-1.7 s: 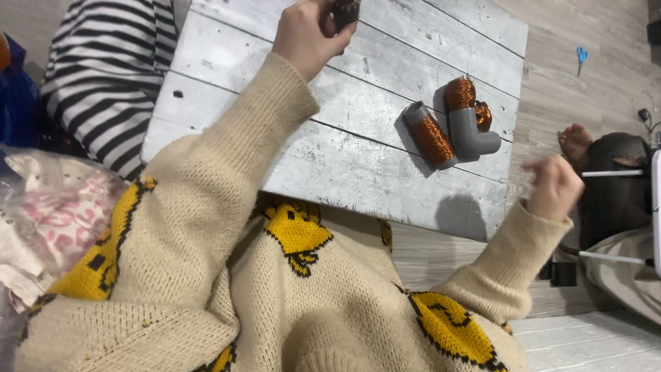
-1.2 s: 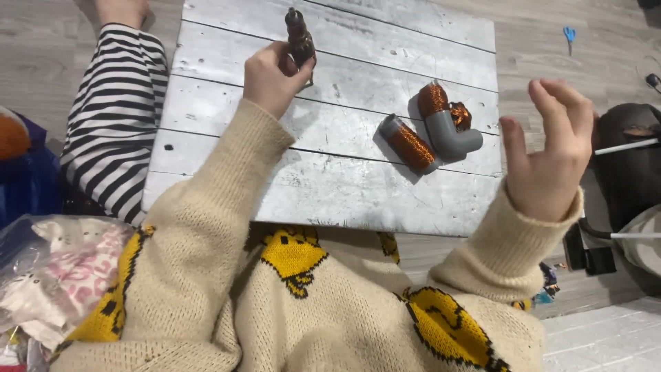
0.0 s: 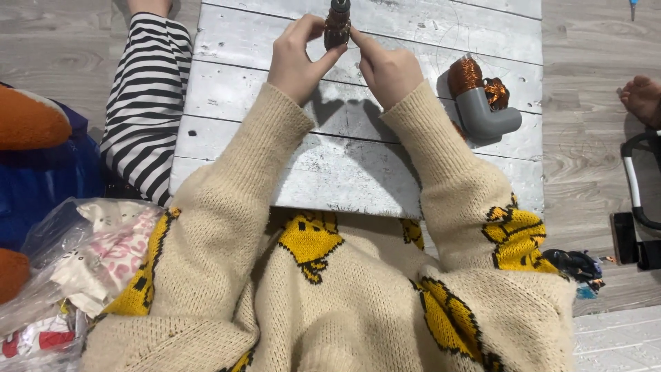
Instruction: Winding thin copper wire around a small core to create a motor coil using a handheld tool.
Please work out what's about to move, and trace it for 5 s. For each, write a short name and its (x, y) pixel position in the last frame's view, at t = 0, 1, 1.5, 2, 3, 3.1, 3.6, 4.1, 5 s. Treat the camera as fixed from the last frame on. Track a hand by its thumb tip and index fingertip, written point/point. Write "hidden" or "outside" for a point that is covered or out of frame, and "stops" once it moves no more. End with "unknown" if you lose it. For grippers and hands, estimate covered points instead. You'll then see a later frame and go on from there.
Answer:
left hand: (342, 48)/(330, 30) (343, 47)/(325, 11) (344, 43)/(327, 9) (344, 48)/(338, 11) (344, 26)/outside (337, 27)/outside (337, 8)/outside (340, 20)/outside (343, 28)/outside
right hand: (366, 53)/(354, 25) (365, 55)/(368, 54) (379, 53)/(379, 50) (380, 34)/(379, 30) (372, 47)/(355, 19) (371, 47)/(353, 19) (356, 58)/(343, 25) (361, 48)/(366, 36) (361, 40)/(364, 40)

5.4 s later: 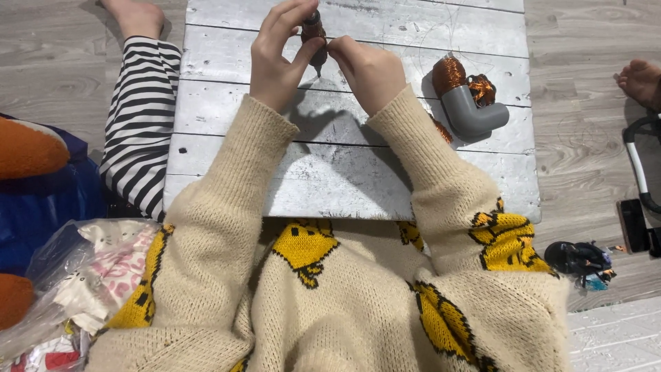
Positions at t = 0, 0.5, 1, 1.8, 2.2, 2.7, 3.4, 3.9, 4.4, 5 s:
left hand: (323, 41)/(316, 4) (321, 40)/(317, 8) (315, 35)/(310, 6) (313, 33)/(309, 22) (310, 30)/(299, 1) (321, 38)/(304, 16) (307, 29)/(308, 11) stops

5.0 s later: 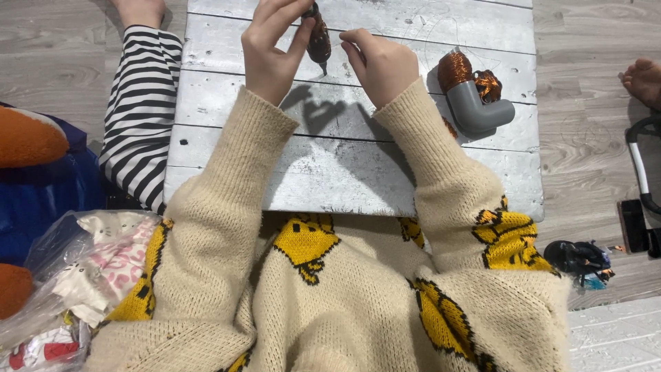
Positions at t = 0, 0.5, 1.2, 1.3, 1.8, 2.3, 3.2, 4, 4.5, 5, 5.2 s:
left hand: (313, 20)/(312, 1) (315, 22)/(306, 16) (312, 27)/(318, 10) (319, 29)/(321, 10) (313, 22)/(309, 3) (324, 33)/(319, 23) (314, 30)/(311, 9) (318, 25)/(315, 1) (322, 29)/(317, 3) (312, 27)/(315, 9) (312, 28)/(316, 8)
right hand: (347, 42)/(348, 35) (341, 46)/(342, 40) (341, 52)/(337, 35) (342, 53)/(337, 37) (338, 57)/(336, 42) (340, 54)/(335, 38) (340, 56)/(339, 39) (348, 56)/(349, 52) (349, 56)/(355, 57) (350, 56)/(360, 60) (351, 53)/(363, 61)

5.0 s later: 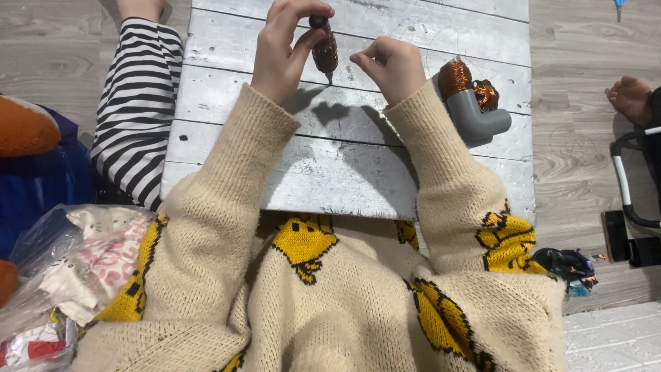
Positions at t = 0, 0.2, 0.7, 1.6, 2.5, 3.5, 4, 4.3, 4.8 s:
screwdriver-like tool wound with copper wire: (324, 50) (324, 50) (324, 49) (338, 48) (325, 47) (329, 49) (326, 49) (325, 51) (330, 49)
left hand: (322, 28)/(327, 11) (321, 29)/(328, 10) (325, 32)/(333, 14) (338, 31)/(338, 12) (328, 25)/outside (327, 25)/(330, 1) (334, 27)/(324, 9) (333, 32)/(323, 5) (332, 25)/outside
right hand: (355, 58)/(365, 63) (356, 56)/(368, 64) (365, 50)/(376, 60) (351, 41)/(337, 48) (343, 58)/(337, 37) (351, 62)/(342, 45) (342, 63)/(342, 51) (347, 61)/(343, 45) (353, 62)/(342, 44)

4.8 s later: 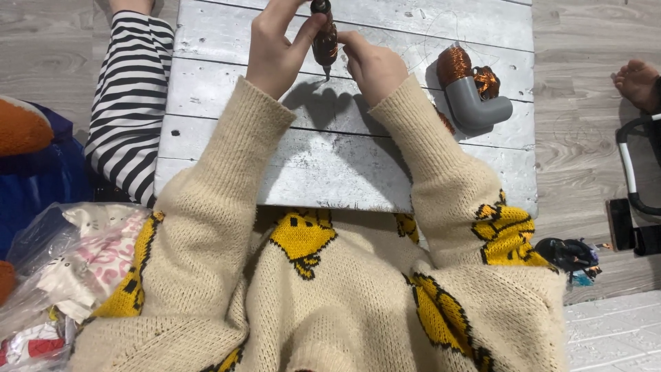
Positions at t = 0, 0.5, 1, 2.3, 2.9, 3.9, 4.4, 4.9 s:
left hand: (326, 17)/outside (326, 19)/outside (331, 27)/(323, 3) (329, 36)/(324, 7) (319, 18)/(311, 8) (332, 31)/(330, 16) (324, 30)/(329, 7) (328, 29)/(324, 9)
right hand: (349, 55)/(337, 37) (344, 50)/(340, 41) (341, 53)/(340, 41) (343, 57)/(340, 47) (335, 64)/(335, 43) (345, 66)/(339, 40) (347, 57)/(339, 34) (345, 62)/(341, 47)

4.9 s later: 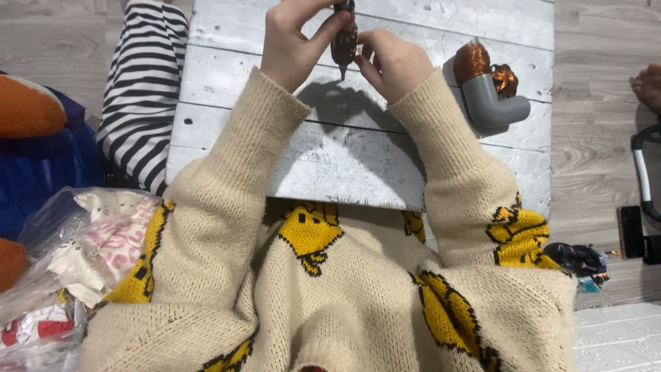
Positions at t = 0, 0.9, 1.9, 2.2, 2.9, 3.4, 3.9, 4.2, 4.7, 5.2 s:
left hand: (348, 20)/outside (359, 36)/(349, 6) (348, 25)/(345, 3) (341, 18)/outside (347, 29)/(343, 4) (353, 35)/outside (345, 29)/outside stops
right hand: (363, 56)/(360, 40) (362, 51)/(355, 37) (358, 62)/(353, 32) (363, 65)/(352, 31) (362, 56)/(356, 36) (355, 67)/(350, 32) (370, 73)/(368, 45) (382, 67)/(389, 62) (392, 44)/(404, 45) (389, 51)/(417, 42)

